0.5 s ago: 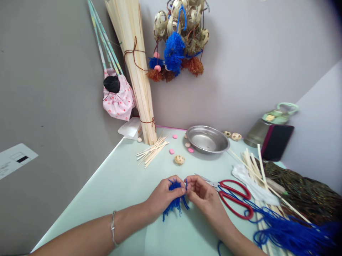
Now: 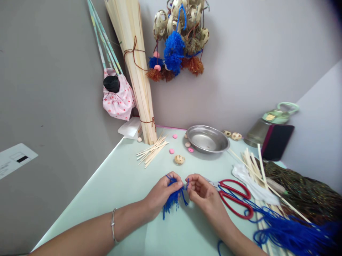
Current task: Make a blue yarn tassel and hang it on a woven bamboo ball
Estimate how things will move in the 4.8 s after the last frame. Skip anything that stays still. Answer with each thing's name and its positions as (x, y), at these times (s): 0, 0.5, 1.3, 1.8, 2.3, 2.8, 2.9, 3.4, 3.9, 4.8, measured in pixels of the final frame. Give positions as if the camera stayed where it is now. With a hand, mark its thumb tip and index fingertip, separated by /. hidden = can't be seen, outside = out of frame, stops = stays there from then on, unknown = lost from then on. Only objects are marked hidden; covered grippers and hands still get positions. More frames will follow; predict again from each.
small blue yarn tassel: (173, 196) (173, 196) (175, 196) (178, 197) (177, 198) (177, 205) (176, 208) (176, 237) (175, 246) (175, 241)
left hand: (186, 182)/(182, 185) (185, 182)/(181, 186) (182, 178)/(187, 178) (190, 191)/(187, 187) (189, 187)/(184, 190) (190, 198)/(186, 199) (190, 202)/(186, 202) (197, 241)/(190, 235) (195, 244)/(190, 238) (194, 234)/(190, 225)
right hand: (186, 187)/(186, 183) (186, 187)/(187, 183) (183, 187)/(184, 192) (191, 178)/(190, 183) (188, 182)/(186, 185) (188, 191)/(192, 201) (188, 199)/(191, 206) (202, 207)/(200, 212) (197, 220)/(198, 226) (190, 221)/(196, 235)

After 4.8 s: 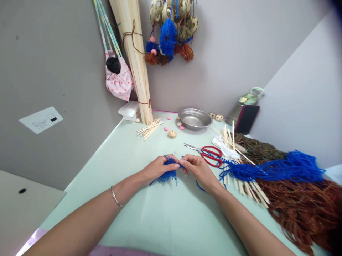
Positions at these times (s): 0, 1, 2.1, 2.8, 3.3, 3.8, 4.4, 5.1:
small blue yarn tassel: (169, 172) (166, 165) (168, 168) (164, 172) (164, 169) (167, 172) (164, 173) (165, 170)
left hand: (181, 165)/(179, 165) (173, 154)/(171, 157) (179, 163)/(179, 161) (176, 159)/(174, 165) (173, 155)/(171, 162) (176, 162)/(175, 164) (174, 163)/(174, 164) (175, 159)/(173, 160)
right hand: (179, 159)/(183, 169) (171, 170)/(172, 173) (178, 159)/(180, 166) (178, 159)/(182, 164) (177, 160)/(178, 168) (177, 162)/(179, 166) (175, 165)/(179, 162) (174, 166)/(179, 163)

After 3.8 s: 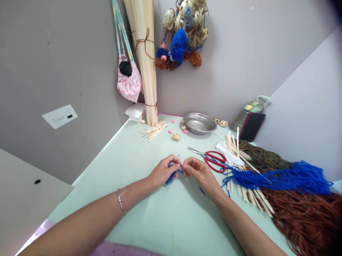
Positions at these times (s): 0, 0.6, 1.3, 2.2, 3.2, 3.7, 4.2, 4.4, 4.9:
left hand: (182, 164)/(180, 166) (179, 165)/(179, 167) (181, 161)/(179, 162) (179, 158)/(176, 158) (182, 164)/(180, 165) (180, 165)/(178, 164) (183, 165)/(180, 166) (182, 163)/(180, 163) (180, 160)/(178, 160)
right hand: (183, 164)/(184, 169) (181, 167)/(184, 165) (180, 168)/(184, 166) (181, 166)/(186, 164) (182, 165)/(185, 164) (181, 167)/(184, 165) (182, 164)/(185, 163) (183, 163)/(186, 163) (189, 159)/(190, 160)

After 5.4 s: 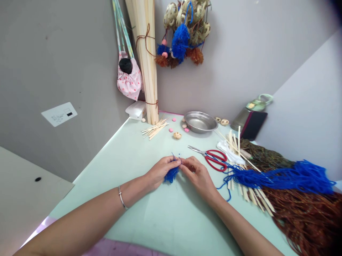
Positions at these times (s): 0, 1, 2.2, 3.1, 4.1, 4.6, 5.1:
small blue yarn tassel: (172, 174) (171, 171) (176, 171) (171, 166) (172, 168) (173, 169) (171, 172)
left hand: (184, 161)/(184, 164) (181, 157)/(181, 160) (187, 167)/(190, 164) (183, 159)/(180, 165) (182, 161)/(179, 163) (179, 159)/(178, 163) (181, 166)/(179, 166)
right hand: (180, 165)/(177, 164) (181, 166)/(181, 166) (182, 169)/(178, 170) (186, 159)/(185, 163) (182, 160)/(186, 172) (181, 162)/(182, 167) (180, 165)/(182, 168)

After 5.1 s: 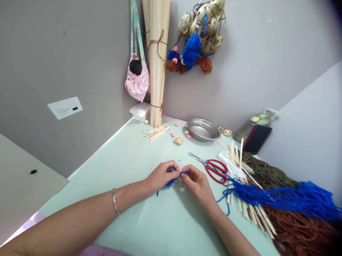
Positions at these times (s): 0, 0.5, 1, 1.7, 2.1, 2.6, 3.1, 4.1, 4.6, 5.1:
left hand: (181, 173)/(179, 173) (181, 172)/(179, 173) (178, 163)/(176, 164) (181, 169)/(178, 170) (182, 171)/(179, 173) (182, 172)/(180, 171) (181, 172)/(179, 173) (180, 171)/(179, 172) (181, 166)/(179, 168) (183, 174)/(181, 173)

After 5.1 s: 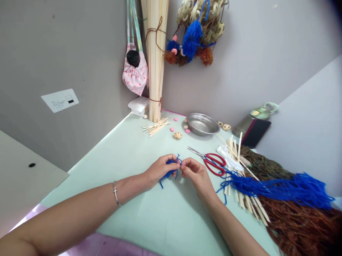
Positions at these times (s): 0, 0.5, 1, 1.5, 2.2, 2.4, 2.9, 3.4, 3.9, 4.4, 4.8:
small blue yarn tassel: (169, 169) (168, 169) (172, 169) (171, 170) (171, 169) (171, 169) (171, 167) (174, 158) (180, 161) (181, 166) (181, 170)
left hand: (182, 166)/(180, 166) (180, 159)/(178, 160) (183, 170)/(178, 164) (182, 165)/(179, 167) (182, 167)/(180, 167) (181, 167)/(179, 167) (178, 157)/(177, 158) (173, 158)/(174, 150) (168, 157)/(175, 151) (184, 171)/(183, 180) (178, 174)/(187, 177)
right hand: (180, 165)/(182, 168) (181, 167)/(182, 170) (184, 160)/(184, 163) (186, 160)/(184, 165) (181, 167)/(182, 168) (180, 168)/(181, 170) (179, 167)/(181, 170) (175, 169)/(173, 170) (183, 167)/(183, 178) (198, 161)/(195, 173) (218, 150)/(219, 160)

